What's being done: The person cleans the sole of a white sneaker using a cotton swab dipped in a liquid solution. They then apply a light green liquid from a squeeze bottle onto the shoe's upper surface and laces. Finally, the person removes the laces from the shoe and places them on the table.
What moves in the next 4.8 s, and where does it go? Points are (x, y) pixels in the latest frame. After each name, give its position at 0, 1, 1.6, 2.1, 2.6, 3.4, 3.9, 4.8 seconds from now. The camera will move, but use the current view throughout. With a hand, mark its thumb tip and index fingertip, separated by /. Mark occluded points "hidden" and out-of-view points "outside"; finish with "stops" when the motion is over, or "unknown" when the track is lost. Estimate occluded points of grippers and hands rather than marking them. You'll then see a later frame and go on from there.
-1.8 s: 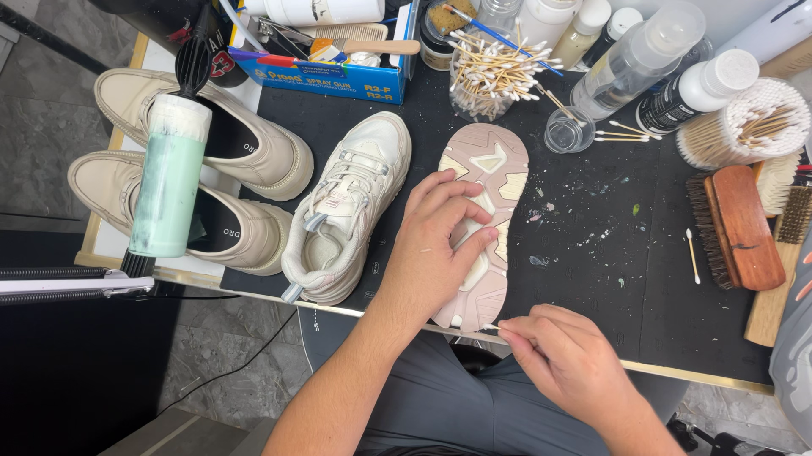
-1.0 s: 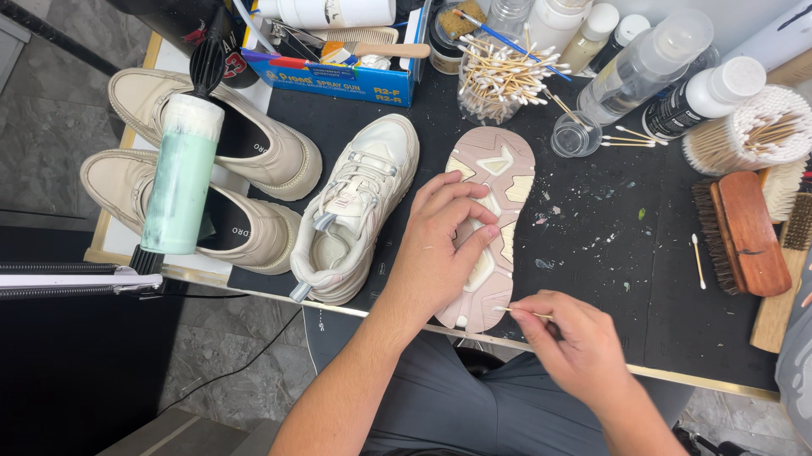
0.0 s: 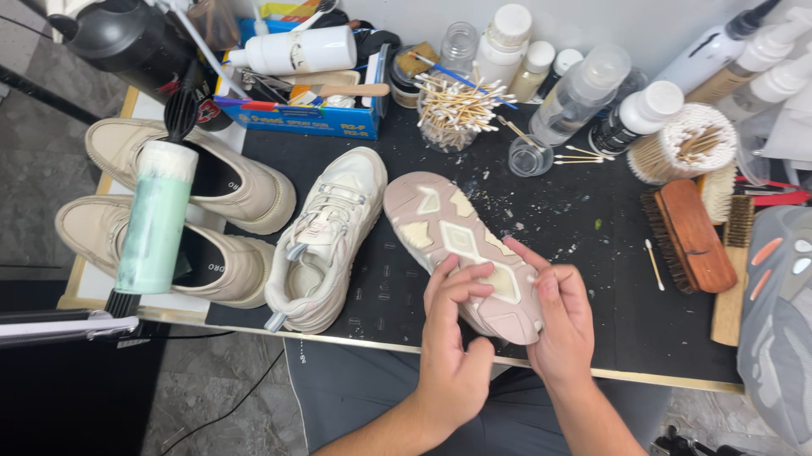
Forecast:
cotton swab: hidden (537, 301) (528, 301) (527, 302) (530, 302) (521, 304) (517, 306) (556, 338)
left hand: (477, 341)/(486, 290) (478, 331)/(532, 239) stops
right hand: (551, 277)/(538, 284) (552, 308)/(553, 296) (545, 312)/(543, 298) (536, 313)/(537, 299) (542, 312)/(545, 297) (542, 310)/(537, 295) (544, 310)/(532, 295) (554, 347)/(562, 333)

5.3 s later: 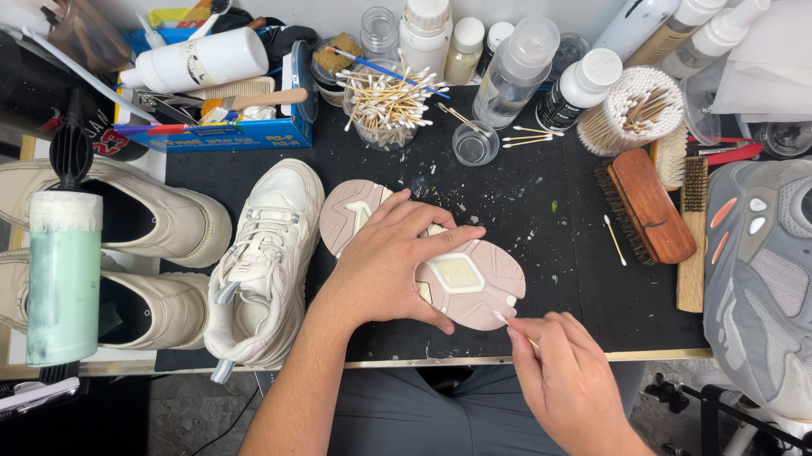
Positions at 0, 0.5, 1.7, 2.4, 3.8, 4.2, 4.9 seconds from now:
white sneaker with pink sole: (425, 255) (424, 256) (419, 268) (439, 283) (438, 273) (432, 271) (431, 271)
cotton swab: (515, 328) (506, 319) (579, 275) hidden (567, 274) stops
left hand: (443, 341)/(482, 234) (443, 338)/(481, 234) (408, 309)/(450, 235) (425, 311)/(459, 312) (342, 207)/(345, 201) (318, 195)/(321, 188) (456, 276)/(432, 241)
right hand: (512, 336)/(517, 323) (508, 331)/(515, 320) (573, 272)/(579, 268) (502, 353)/(552, 244) (472, 340)/(493, 269) stops

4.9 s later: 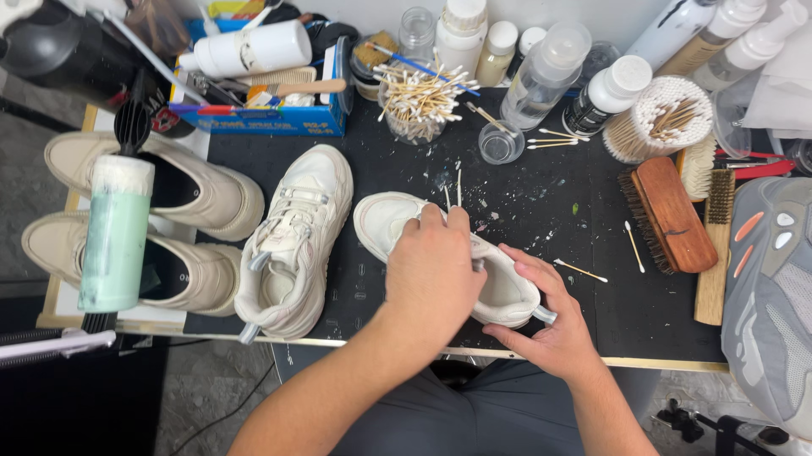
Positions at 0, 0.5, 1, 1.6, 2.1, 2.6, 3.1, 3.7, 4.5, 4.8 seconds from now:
mint green hand pump with black nozzle: (118, 223) (118, 223) (118, 223) (118, 223) (127, 197) (386, 371) (451, 362) (495, 435) (518, 428) (529, 440)
clear inflatable plastic bag: hidden hidden hidden hidden hidden (20, 328) (103, 277) outside outside outside
left hand: (473, 267)/(454, 231) (433, 258)/(436, 241) (434, 249)/(435, 225) (259, 220)/(253, 199) (154, 211)/(90, 179) (391, 427)/(356, 324) (146, 270)/(112, 298) (209, 401)/(201, 429) (443, 409)/(439, 392) (385, 389)/(365, 399)
right hand: (485, 334)/(512, 264) (476, 342)/(500, 275) (515, 337)/(526, 279) (551, 305)/(555, 284) (562, 289)/(565, 273) (510, 336)/(513, 266) (450, 371)/(441, 312) (489, 396)/(482, 365) (520, 384)/(523, 375) (520, 403)/(527, 394)

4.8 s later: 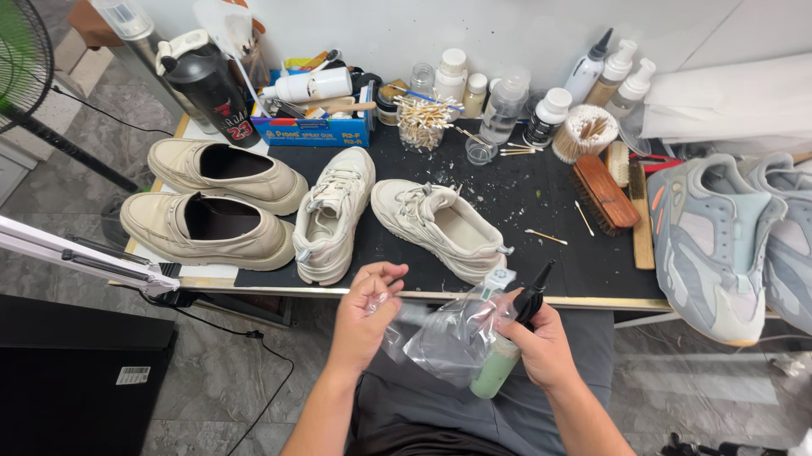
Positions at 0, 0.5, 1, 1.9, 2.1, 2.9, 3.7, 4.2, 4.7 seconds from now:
mint green hand pump with black nozzle: (505, 350) (518, 349) (516, 359) (517, 372) (504, 392) (510, 397) (529, 398) (517, 380) (526, 384)
clear inflatable plastic bag: (454, 333) (449, 324) (458, 327) (457, 311) (452, 304) (510, 287) (547, 283) (569, 280) (584, 302)
left hand: (400, 299)/(385, 308) (447, 307)/(446, 294) (434, 326)/(442, 302) (455, 310)/(448, 286) (456, 294)/(457, 282) (476, 294)/(475, 286) (505, 321)/(476, 309) (520, 306)/(515, 284) (536, 312)/(533, 304)
right hand: (497, 325)/(501, 317) (489, 335)/(489, 318) (499, 328)/(485, 296) (520, 317)/(505, 276) (497, 345)/(488, 320) (495, 330)/(488, 297) (524, 310)/(515, 301) (536, 290)/(531, 283) (547, 309)/(544, 302)

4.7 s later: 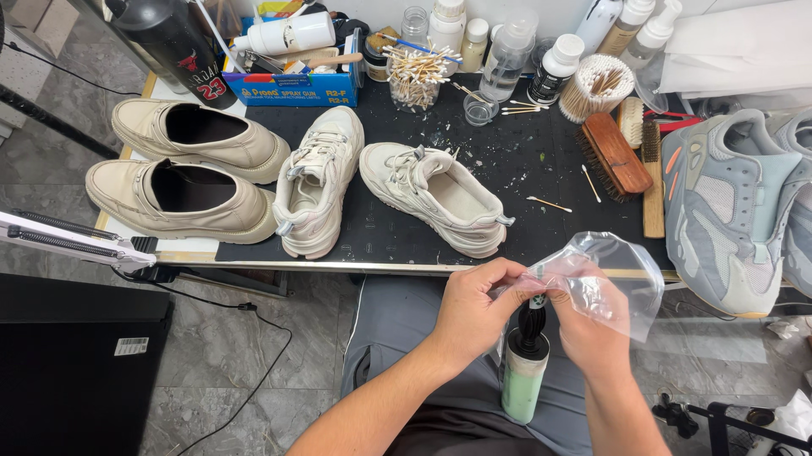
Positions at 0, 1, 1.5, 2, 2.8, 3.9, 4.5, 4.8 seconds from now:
mint green hand pump with black nozzle: (525, 361) (508, 349) (468, 314) (458, 329) (451, 311) (401, 291) (455, 301) (458, 324)
clear inflatable plastic bag: (599, 281) (589, 246) (606, 213) (598, 249) (604, 245) (561, 264) (602, 244) (647, 237)
left hand: (540, 287)/(537, 278) (514, 302)/(503, 275) (453, 357)/(432, 335) (460, 364)/(427, 346) (447, 347)/(413, 321) (391, 322)/(383, 296) (448, 330)/(429, 298) (457, 347)/(429, 325)
right hand: (551, 281)/(548, 273) (539, 293)/(532, 260) (553, 247)/(523, 263) (535, 254)/(520, 286) (541, 240)/(521, 264) (581, 73)/(580, 22) (529, 279)/(505, 252) (579, 253)/(562, 267)

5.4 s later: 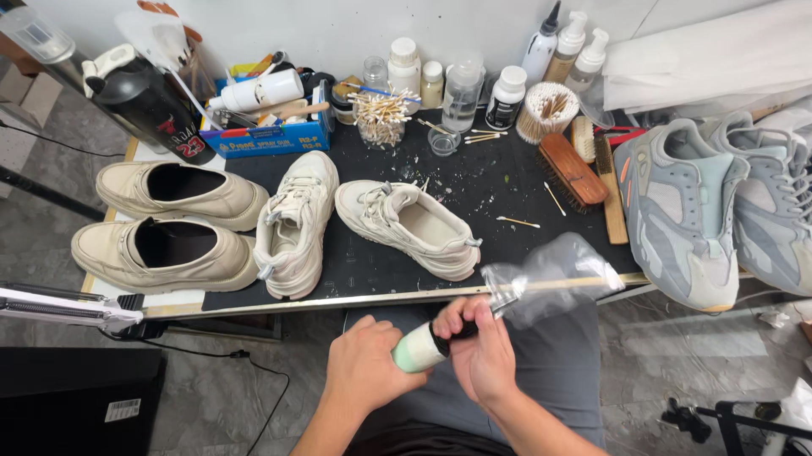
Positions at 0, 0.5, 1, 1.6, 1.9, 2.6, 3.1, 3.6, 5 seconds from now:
mint green hand pump with black nozzle: (424, 346) (429, 334) (408, 337) (410, 334) (408, 338) (424, 336) (424, 337) (421, 338) (370, 322)
clear inflatable plastic bag: (556, 277) (568, 254) (590, 232) (557, 251) (599, 236) (528, 256) (529, 264) (555, 248) (561, 211)
left hand: (423, 374)/(395, 359) (434, 362)/(406, 343) (415, 368)/(381, 350) (422, 363)/(388, 345) (414, 369)/(380, 351) (451, 349)/(435, 316) (453, 350)/(439, 318) (451, 354)/(429, 313) (395, 311)/(379, 306)
right hand: (496, 290)/(485, 305) (514, 271)/(498, 288) (540, 251)/(522, 265) (508, 272)/(491, 287) (554, 258)/(531, 270) (469, 305)/(462, 275) (534, 270)/(526, 248) (500, 286)/(485, 287) (566, 214)/(575, 184)

